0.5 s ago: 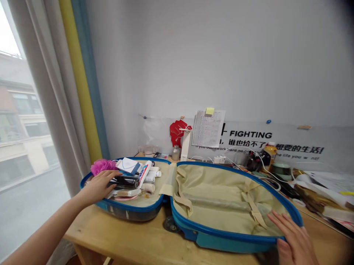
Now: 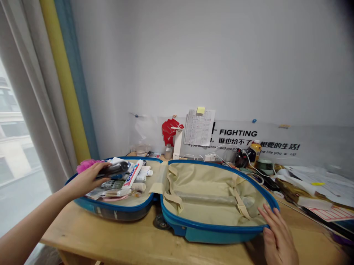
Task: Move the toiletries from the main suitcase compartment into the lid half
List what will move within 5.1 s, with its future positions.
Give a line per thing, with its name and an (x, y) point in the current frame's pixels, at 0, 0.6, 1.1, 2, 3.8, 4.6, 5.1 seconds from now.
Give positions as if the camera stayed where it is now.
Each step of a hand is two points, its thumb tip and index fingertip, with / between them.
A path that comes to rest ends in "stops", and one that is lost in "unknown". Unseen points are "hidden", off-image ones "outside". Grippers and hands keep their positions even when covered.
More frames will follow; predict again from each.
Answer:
black cylindrical bottle: (113, 169) (206, 208) (206, 211) (204, 217) stops
white box with blue curved design: (118, 161) (118, 161) (118, 161) (123, 164) (239, 212) stops
long white box with small print: hidden hidden hidden hidden hidden (132, 146) (214, 193)
left hand: (112, 175)/(112, 166) (209, 220)/(207, 200) unknown

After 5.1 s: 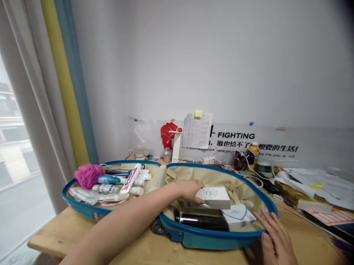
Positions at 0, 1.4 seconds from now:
long white box with small print: (212, 197) (201, 208)
left hand: (202, 205)/(204, 190) (148, 166)/(145, 162)

